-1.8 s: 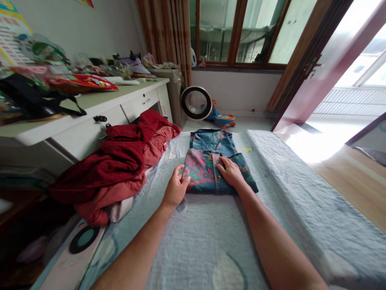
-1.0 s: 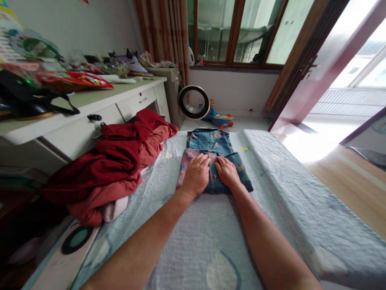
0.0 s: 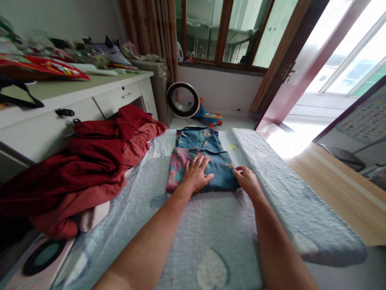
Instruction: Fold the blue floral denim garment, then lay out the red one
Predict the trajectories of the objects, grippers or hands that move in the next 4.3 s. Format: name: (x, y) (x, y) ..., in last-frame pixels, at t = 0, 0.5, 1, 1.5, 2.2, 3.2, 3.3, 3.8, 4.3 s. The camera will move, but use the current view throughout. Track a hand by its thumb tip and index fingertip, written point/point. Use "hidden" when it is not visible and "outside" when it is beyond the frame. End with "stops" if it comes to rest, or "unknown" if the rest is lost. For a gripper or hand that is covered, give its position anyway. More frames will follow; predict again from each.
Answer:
right hand: (235, 170)/(235, 171) (233, 175)/(233, 173) (227, 167)/(224, 157) (214, 173)/(217, 163) (222, 169)/(225, 165) (208, 158)/(212, 154) (209, 157)/(213, 154) (213, 157)/(219, 156) (208, 158)/(206, 155)

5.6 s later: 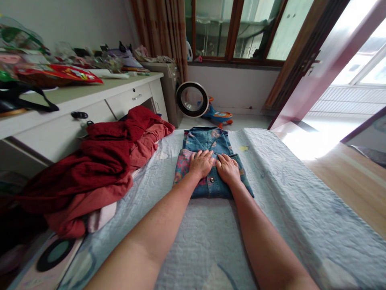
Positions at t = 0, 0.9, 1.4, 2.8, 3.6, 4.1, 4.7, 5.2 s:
right hand: (218, 160)/(217, 155) (222, 159)/(227, 156) (221, 161)/(219, 159) (222, 161)/(224, 158) (222, 160)/(224, 160) (221, 161)/(225, 158) (219, 161)/(215, 159) (217, 161)/(216, 155)

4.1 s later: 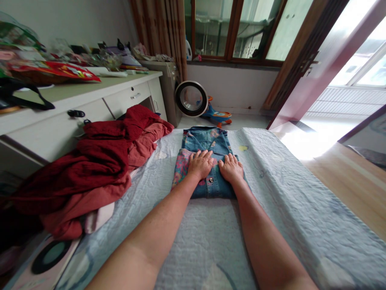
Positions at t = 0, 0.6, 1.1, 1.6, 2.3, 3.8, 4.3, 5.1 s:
left hand: (212, 159)/(212, 152) (212, 159)/(212, 152) (209, 159)/(206, 155) (207, 159)/(208, 158) (208, 166)/(203, 157) (210, 171)/(207, 158) (210, 171)/(207, 157) (210, 172)/(212, 159)
right hand: (220, 161)/(224, 158) (218, 160)/(215, 159) (216, 161)/(215, 155) (215, 161)/(208, 157) (212, 162)/(209, 156) (213, 162)/(213, 156) (215, 160)/(221, 156) (215, 160)/(220, 159)

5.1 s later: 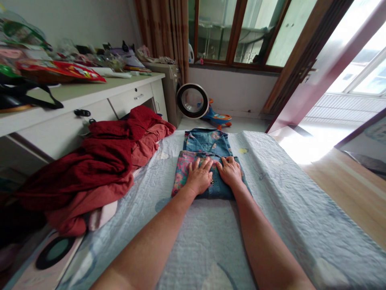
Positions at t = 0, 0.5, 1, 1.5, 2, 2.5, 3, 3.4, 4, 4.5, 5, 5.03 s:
left hand: (211, 173)/(213, 161) (211, 173)/(213, 161) (211, 173)/(213, 161) (211, 173)/(213, 161) (211, 173)/(213, 161) (211, 173)/(213, 161) (210, 172)/(211, 163) (208, 175)/(209, 166) (190, 185)/(189, 173) stops
right hand: (216, 162)/(221, 161) (218, 163)/(220, 158) (220, 171)/(219, 165) (226, 174)/(228, 167) (237, 174)/(238, 169) (220, 174)/(218, 167) stops

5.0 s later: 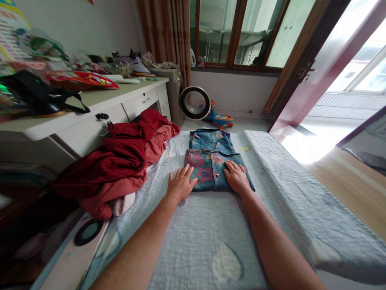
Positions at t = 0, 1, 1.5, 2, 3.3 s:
left hand: (195, 179)/(194, 168) (207, 185)/(205, 172) (207, 190)/(203, 172) (194, 189)/(199, 174) (187, 180)/(192, 171)
right hand: (224, 169)/(223, 163) (224, 171)/(221, 164) (229, 171)/(228, 165) (235, 171)/(236, 166) (224, 191)/(222, 169)

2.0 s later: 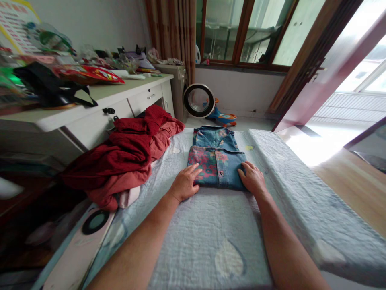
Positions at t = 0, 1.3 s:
left hand: (197, 185)/(202, 171) (190, 176)/(196, 167)
right hand: (239, 169)/(240, 164) (227, 188)/(225, 167)

